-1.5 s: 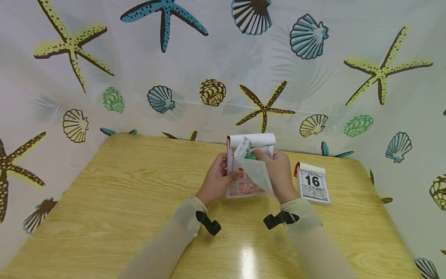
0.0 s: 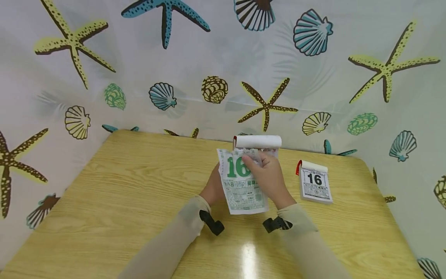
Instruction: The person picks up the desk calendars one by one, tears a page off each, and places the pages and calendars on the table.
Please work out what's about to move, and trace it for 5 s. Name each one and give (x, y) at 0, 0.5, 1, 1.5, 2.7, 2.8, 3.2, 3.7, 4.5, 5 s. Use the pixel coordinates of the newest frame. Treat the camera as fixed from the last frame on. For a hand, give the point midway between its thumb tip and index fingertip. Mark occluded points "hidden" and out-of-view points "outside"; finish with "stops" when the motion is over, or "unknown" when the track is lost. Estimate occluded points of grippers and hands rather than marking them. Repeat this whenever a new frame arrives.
large tear-off calendar: (256, 147) (255, 145) (247, 166) (245, 165) (197, 164) (193, 164) (183, 167) (180, 168) (182, 166) (186, 163)
green 16 calendar page: (242, 181) (259, 184) (287, 182) (289, 183) (281, 182) (278, 182) (263, 177) (243, 173) (234, 174) (225, 168)
left hand: (229, 165) (227, 160) (226, 158) (222, 157) (180, 154) (177, 155) (166, 160) (162, 162) (181, 173) (182, 169)
right hand: (229, 156) (249, 156) (275, 158) (278, 158) (271, 158) (267, 158) (251, 156) (235, 154) (218, 183) (209, 176)

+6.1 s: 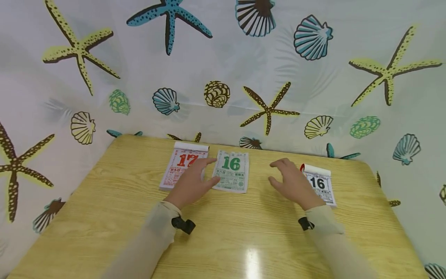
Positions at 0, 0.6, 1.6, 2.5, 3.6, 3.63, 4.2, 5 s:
small tear-off calendar: (320, 185) (317, 186) (317, 186) (283, 177) (252, 163) stops
black 16 calendar page: (321, 188) (317, 188) (318, 189) (282, 181) (252, 167) (252, 167) (252, 163) (250, 164)
left hand: (207, 166) (240, 186) (256, 193) (245, 164) (230, 156) stops
right hand: (253, 169) (298, 167) (303, 169) (275, 157) (246, 154) (245, 155) (245, 152) (250, 152)

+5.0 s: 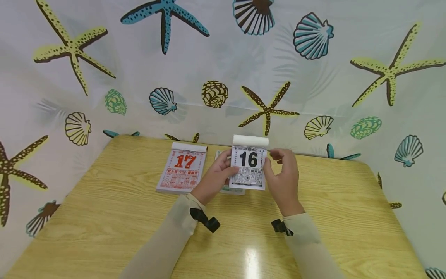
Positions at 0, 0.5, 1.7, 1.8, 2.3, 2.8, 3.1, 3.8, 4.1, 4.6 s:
left hand: (226, 155) (227, 155) (220, 149) (220, 149) (221, 153) (224, 152) (223, 154) (227, 155) (230, 159) (233, 162)
right hand: (249, 154) (230, 167) (227, 175) (226, 175) (231, 171) (226, 171) (229, 171) stops

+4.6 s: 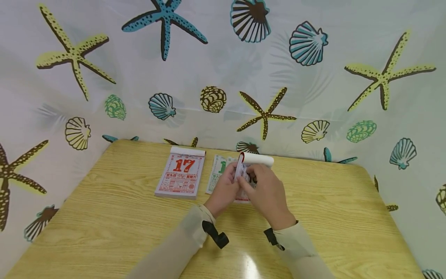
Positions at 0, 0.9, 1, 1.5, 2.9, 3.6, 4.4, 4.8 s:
black 16 calendar page: (247, 174) (252, 173) (252, 173) (253, 175) (257, 172) (266, 167) (266, 171) (269, 170)
right hand: (229, 173) (238, 169) (236, 169) (239, 172) (238, 163) (245, 163) (246, 164) (249, 164)

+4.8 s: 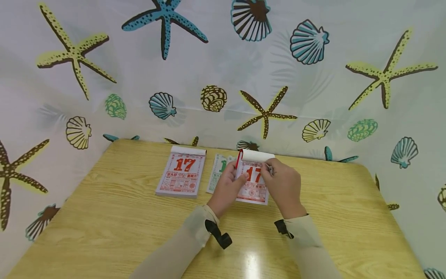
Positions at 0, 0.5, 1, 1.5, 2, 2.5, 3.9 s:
small tear-off calendar: (254, 177) (253, 178) (241, 167) (248, 173) (252, 177) (269, 185) (272, 189)
black 16 calendar page: (270, 169) (280, 181) (289, 179) (296, 177) (306, 183) (315, 188) (311, 186)
left hand: (233, 164) (232, 163) (221, 156) (226, 160) (231, 167) (246, 174) (253, 192)

